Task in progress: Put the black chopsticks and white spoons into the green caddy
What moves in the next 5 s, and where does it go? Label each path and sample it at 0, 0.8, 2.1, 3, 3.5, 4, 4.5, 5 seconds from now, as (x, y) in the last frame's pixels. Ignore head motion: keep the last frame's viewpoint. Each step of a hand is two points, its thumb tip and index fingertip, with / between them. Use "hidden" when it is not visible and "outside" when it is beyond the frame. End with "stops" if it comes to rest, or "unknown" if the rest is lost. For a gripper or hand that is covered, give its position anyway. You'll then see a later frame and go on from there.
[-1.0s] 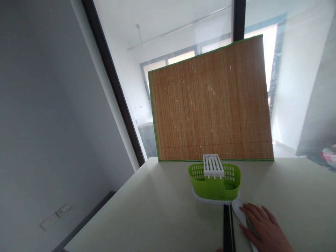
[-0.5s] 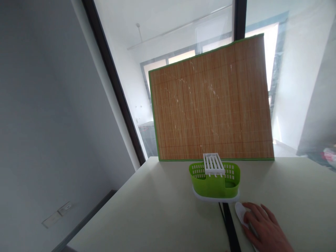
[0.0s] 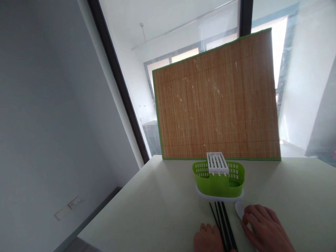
pair of black chopsticks: (217, 221) (209, 215) (199, 212) (215, 208) (188, 159) (210, 159) (218, 160) (217, 159)
green utensil caddy: (219, 181) (219, 181) (219, 181) (219, 181) (219, 181) (225, 179) (231, 179) (232, 179)
left hand: outside/(217, 234) (204, 236)/(210, 235) (202, 217)/(205, 215) (219, 221)/(221, 215) (193, 164)/(194, 161) (211, 162)/(210, 160) (216, 163)/(217, 158) (215, 160)/(214, 153)
right hand: (244, 223)/(244, 223) (226, 231)/(228, 238) (225, 238)/(224, 234) (214, 227)/(208, 225) (234, 195)/(232, 190) (240, 189)/(241, 188) (248, 189)/(248, 186) (248, 190)/(249, 184)

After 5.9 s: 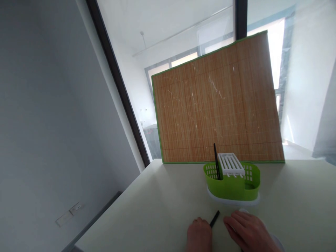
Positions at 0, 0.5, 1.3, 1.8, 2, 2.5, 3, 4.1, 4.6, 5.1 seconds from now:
pair of black chopsticks: (213, 221) (199, 215) (220, 211) (207, 158) (209, 153) (213, 162) stops
pair of black chopsticks: (234, 221) (234, 221) (234, 221) (234, 221) (234, 221) (234, 221) (234, 221) (202, 218) (222, 205) (224, 202)
left hand: (203, 234)/(206, 230) (202, 215)/(206, 213) (222, 209)/(223, 205) (210, 158)/(210, 154) (210, 147)/(209, 146) (215, 159)/(212, 159) (208, 162)/(204, 158) (199, 229)/(202, 228) (227, 213)/(224, 212) (226, 203)/(227, 199)
right hand: (228, 227)/(226, 226) (223, 238)/(219, 228) (223, 236)/(223, 240) (229, 217)/(225, 213) (230, 216)/(226, 214) (230, 217)/(225, 216) (238, 204)/(237, 203) (223, 237)/(220, 235) (224, 223)/(221, 225) (225, 226)/(221, 227)

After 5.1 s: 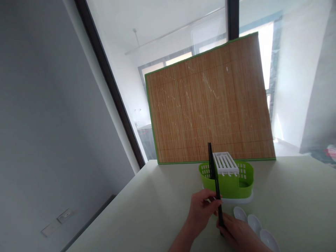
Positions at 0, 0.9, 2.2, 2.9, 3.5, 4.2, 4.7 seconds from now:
pair of black chopsticks: (219, 203) (206, 158) (209, 161) stops
white plastic spoon: (240, 214) (240, 214) (240, 214) (234, 211) (204, 160) (206, 166) (206, 166)
white plastic spoon: (254, 224) (254, 224) (254, 224) (254, 224) (254, 224) (253, 226) (239, 213)
left hand: (221, 203)/(222, 199) (206, 153)/(203, 153) (205, 187)/(208, 183) (228, 202)/(228, 203) (200, 154)/(199, 156) (199, 174)/(200, 171) (224, 205)/(223, 199)
right hand: (221, 226)/(217, 227) (226, 219)/(221, 221) (241, 211)/(241, 214) (238, 207)/(233, 198) (244, 207)/(243, 206) (253, 221)/(246, 219) (239, 201)/(235, 200)

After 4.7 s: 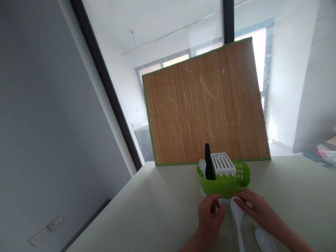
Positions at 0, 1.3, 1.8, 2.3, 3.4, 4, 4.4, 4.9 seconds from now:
white plastic spoon: (238, 214) (203, 167) stops
white plastic spoon: (265, 241) (265, 241) (265, 241) (259, 236) (216, 193) (207, 167) (204, 167) (202, 166)
left hand: (222, 207)/(221, 200) (198, 165)/(198, 165) (197, 169)/(195, 163) (227, 217)/(229, 211) (205, 188)/(206, 189) (201, 163)/(200, 164) (198, 167)/(197, 169) (228, 245)/(225, 246)
right hand: (237, 202)/(233, 201) (253, 215)/(249, 213) (259, 217)/(255, 216) (251, 223)/(258, 231) (242, 219)/(235, 205) (235, 224)/(227, 216) (234, 222)/(227, 218) (231, 221)/(228, 224)

